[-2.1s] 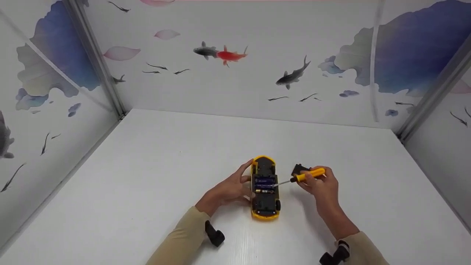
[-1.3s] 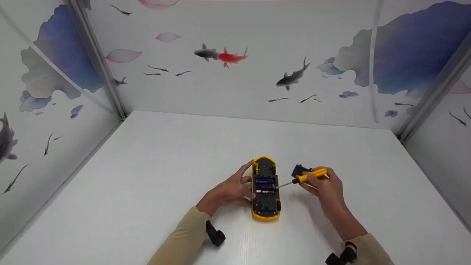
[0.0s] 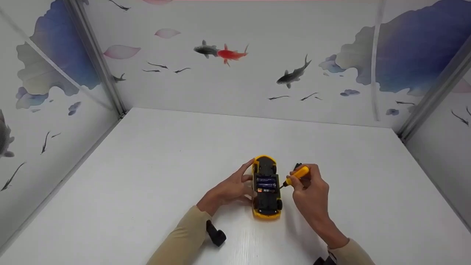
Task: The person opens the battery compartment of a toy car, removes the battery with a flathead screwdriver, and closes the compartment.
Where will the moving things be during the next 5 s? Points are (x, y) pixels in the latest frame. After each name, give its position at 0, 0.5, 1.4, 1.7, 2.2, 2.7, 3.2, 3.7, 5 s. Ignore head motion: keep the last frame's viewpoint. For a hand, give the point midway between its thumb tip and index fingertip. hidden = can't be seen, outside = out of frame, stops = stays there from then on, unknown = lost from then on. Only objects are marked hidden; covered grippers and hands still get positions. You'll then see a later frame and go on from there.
yellow-handled screwdriver: (294, 177) (302, 184) (312, 171) (321, 154) (338, 156) (345, 168) (344, 180) (342, 183) (336, 180)
right hand: (297, 174) (311, 178) (322, 161) (332, 145) (347, 146) (351, 158) (350, 171) (349, 174) (330, 158)

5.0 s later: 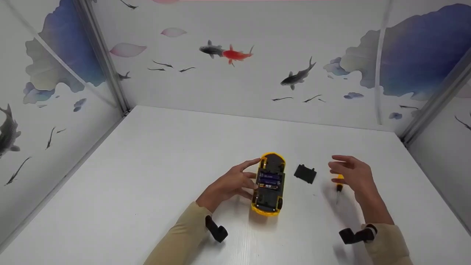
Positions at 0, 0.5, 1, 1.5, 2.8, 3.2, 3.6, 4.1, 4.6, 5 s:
yellow toy car: (269, 185) (271, 186) (274, 191) (273, 188) (278, 164) (274, 165) (273, 164) (273, 168) stops
black and gold battery: (269, 186) (270, 189) (272, 193) (271, 190) (272, 165) (266, 164) (266, 164) (267, 167) (269, 170) (270, 170)
dark blue battery: (269, 181) (271, 183) (274, 188) (274, 185) (277, 162) (272, 163) (272, 163) (273, 167) (275, 170) (276, 170)
dark blue battery: (270, 176) (273, 178) (276, 183) (276, 181) (282, 161) (277, 162) (277, 162) (278, 167) (280, 168) (281, 170)
left hand: (262, 174) (265, 176) (267, 180) (265, 176) (259, 163) (255, 162) (253, 159) (255, 161) (257, 162) (259, 163)
right hand: (333, 160) (305, 162) (294, 168) (298, 167) (309, 161) (302, 165) (303, 165) (305, 164) (283, 169) (272, 172)

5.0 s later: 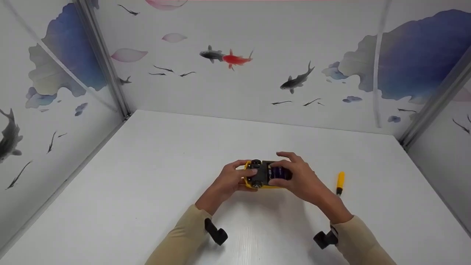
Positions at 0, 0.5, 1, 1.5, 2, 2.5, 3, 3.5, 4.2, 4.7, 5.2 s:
black and gold battery: (270, 173) (271, 175) hidden hidden hidden hidden (274, 165) (291, 156) (315, 169) (310, 189) (306, 194)
right hand: (273, 175) (271, 176) (271, 173) (270, 179) (270, 183) (273, 171) (278, 165) (294, 153) (316, 163) (311, 180) (306, 188)

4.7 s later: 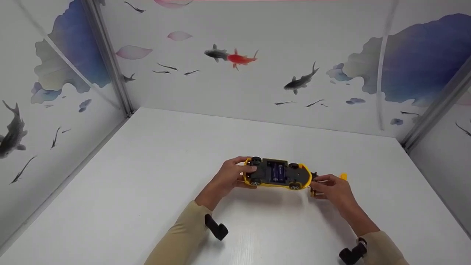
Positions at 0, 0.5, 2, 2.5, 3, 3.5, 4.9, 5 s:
dark blue battery: (276, 172) (274, 170) (276, 174) (278, 175) (279, 175) (279, 175) (291, 162) (294, 161)
right hand: (313, 181) (308, 188) (306, 167) (285, 173) (279, 176) (278, 175) (291, 162) (294, 159)

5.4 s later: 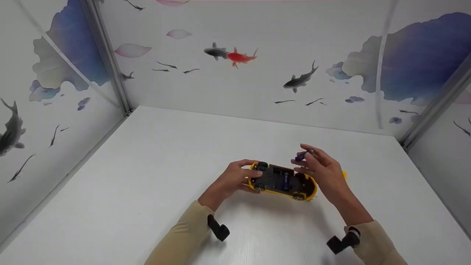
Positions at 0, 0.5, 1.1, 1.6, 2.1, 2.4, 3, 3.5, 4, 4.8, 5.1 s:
yellow toy car: (282, 180) (282, 182) (281, 182) (281, 182) (279, 181) (276, 181) (274, 182) stops
dark blue battery: (303, 155) (304, 161) (301, 165) (300, 167) (304, 176) (312, 181) (319, 184) (317, 191) (314, 191) (314, 195) (314, 195)
dark blue battery: (286, 181) (286, 183) (285, 182) (285, 182) (284, 182) (281, 182) (278, 183) stops
right hand: (304, 151) (307, 157) (302, 164) (300, 169) (305, 179) (311, 184) (318, 185) (316, 191) (314, 193) (317, 192) (316, 182)

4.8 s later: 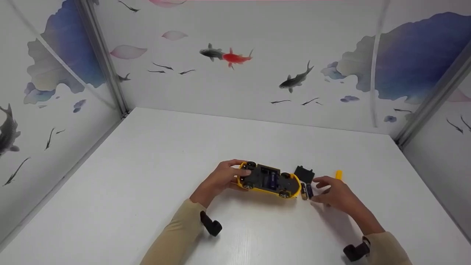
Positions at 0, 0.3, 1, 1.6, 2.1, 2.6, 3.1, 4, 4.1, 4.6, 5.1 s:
dark blue battery: (273, 180) (273, 181) (275, 182) (275, 186) (276, 186) (274, 187) (276, 191) (297, 173) (300, 172) (304, 173) (305, 173)
right hand: (314, 190) (312, 181) (286, 183) (279, 187) (278, 183) (276, 188) (276, 194) (300, 171) (302, 168) (304, 168) (302, 173)

